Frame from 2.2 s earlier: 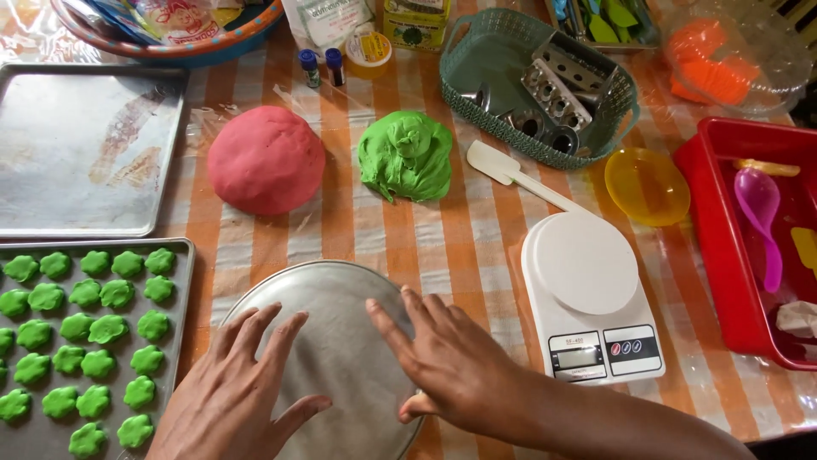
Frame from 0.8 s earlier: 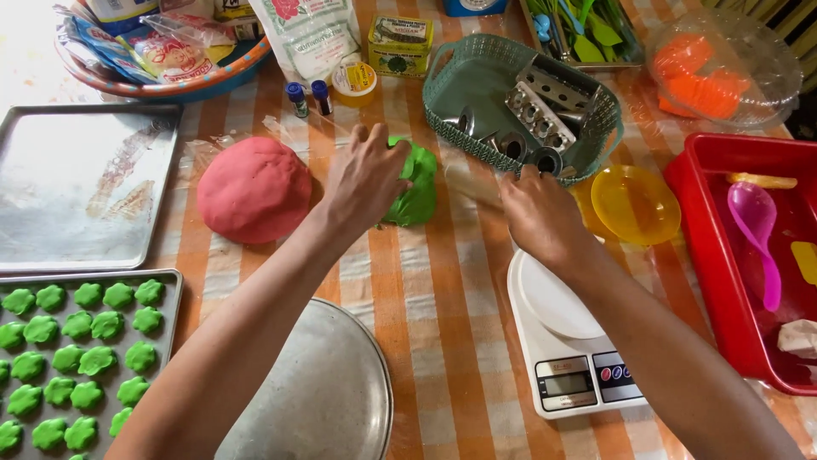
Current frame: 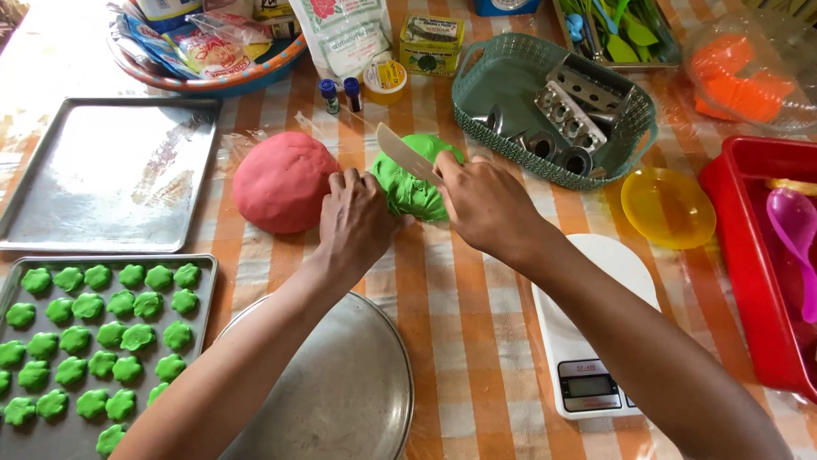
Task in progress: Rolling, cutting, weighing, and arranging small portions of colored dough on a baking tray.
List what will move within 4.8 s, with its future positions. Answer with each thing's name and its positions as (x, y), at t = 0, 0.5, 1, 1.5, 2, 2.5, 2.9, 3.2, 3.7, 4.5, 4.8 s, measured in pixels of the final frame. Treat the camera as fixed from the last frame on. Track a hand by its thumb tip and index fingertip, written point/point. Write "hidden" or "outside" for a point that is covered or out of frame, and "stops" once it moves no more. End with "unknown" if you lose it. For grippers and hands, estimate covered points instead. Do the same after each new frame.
white spatula: (437, 176) (418, 191) (402, 203) (469, 168) (524, 160) (663, 284) (580, 297) (542, 308) (548, 311) (537, 225) (568, 261)
white digital kitchen scale: (590, 332) (590, 332) (590, 332) (590, 332) (590, 332) (619, 324) (524, 318) (500, 316) (500, 324) stops
small green dough portion: hidden hidden hidden (361, 211) (410, 202) (525, 308) (429, 298) (416, 298) (416, 300) (457, 239) (462, 244)
left hand: (403, 222)/(362, 186) (377, 205)/(372, 196) (362, 211)/(366, 205) (365, 187)/(381, 188) (443, 192)/(436, 206) (542, 339)/(519, 302) (441, 337)/(423, 297) (427, 338)/(408, 297) (428, 338)/(407, 297) (488, 243)/(502, 234) (457, 188)/(493, 200)
right hand: (446, 193)/(448, 182) (430, 214)/(428, 196) (427, 221)/(424, 217) (485, 186)/(481, 187) (533, 174)/(531, 177) (647, 289)/(656, 309) (545, 352)/(567, 327) (504, 374)/(539, 315) (526, 368)/(548, 346) (520, 245)/(523, 204) (454, 274)/(468, 197)

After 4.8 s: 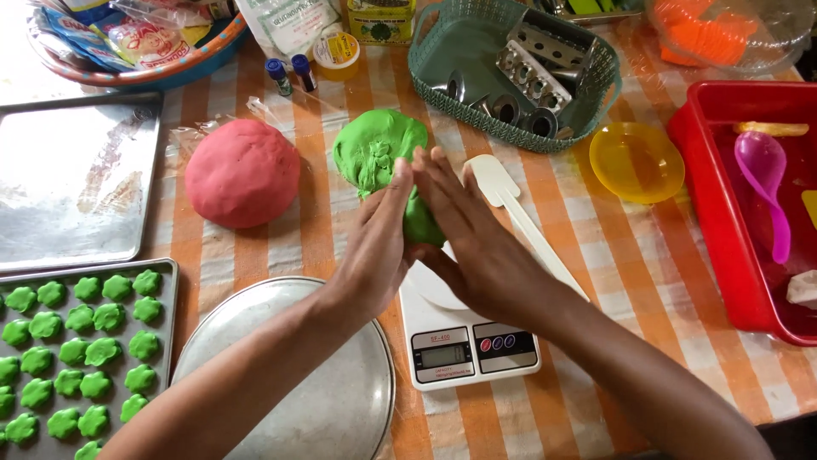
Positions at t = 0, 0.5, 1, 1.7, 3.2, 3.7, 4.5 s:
white spatula: (523, 224) (523, 224) (523, 224) (519, 218) (500, 204) (420, 176) (432, 188)
small green dough portion: (421, 220) (415, 241) (459, 245) (454, 253) stops
left hand: (405, 161)/(447, 170) (383, 162)/(433, 174) (389, 233)/(376, 247) (373, 255)/(386, 231) (405, 187)/(378, 196) (361, 205)/(364, 212) (361, 205)/(356, 211)
right hand: (412, 251)/(415, 169) (409, 265)/(400, 207) (446, 280)/(435, 229) (525, 210)/(503, 202) (505, 222)/(517, 215) (432, 177)/(441, 191) (451, 193)/(457, 201)

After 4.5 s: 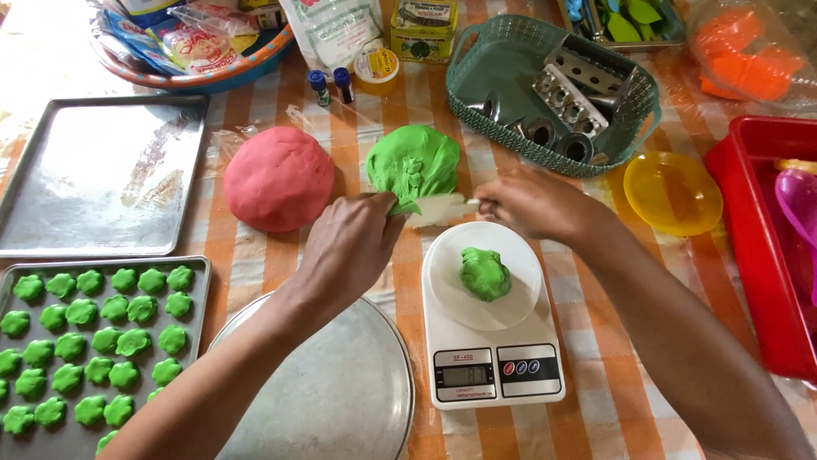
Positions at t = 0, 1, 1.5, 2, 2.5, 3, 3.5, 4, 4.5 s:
white spatula: (466, 207) (528, 193) (529, 194) (527, 194) (529, 194) (538, 208) stops
white digital kitchen scale: (492, 314) (492, 314) (492, 314) (492, 314) (492, 314) (492, 314) (492, 314) (489, 315) (599, 336)
small green dough portion: (485, 273) (485, 273) (485, 273) (485, 273) (485, 273) (482, 271) (490, 251) hidden hidden
left hand: (396, 219)/(390, 225) (397, 247)/(414, 242) (392, 254)/(406, 246) (393, 278)/(410, 243) (396, 282)/(413, 242) (455, 307)/(463, 243) (522, 336)/(536, 222) (403, 329)/(394, 294) (538, 338)/(534, 310)
right hand: (483, 212)/(488, 220) (533, 193)/(528, 194) (513, 215)/(529, 198) (511, 213)/(526, 195) (510, 214)/(528, 196) (473, 300)/(473, 260) (495, 253)/(498, 201) (535, 337)/(542, 244) (628, 311)/(638, 260)

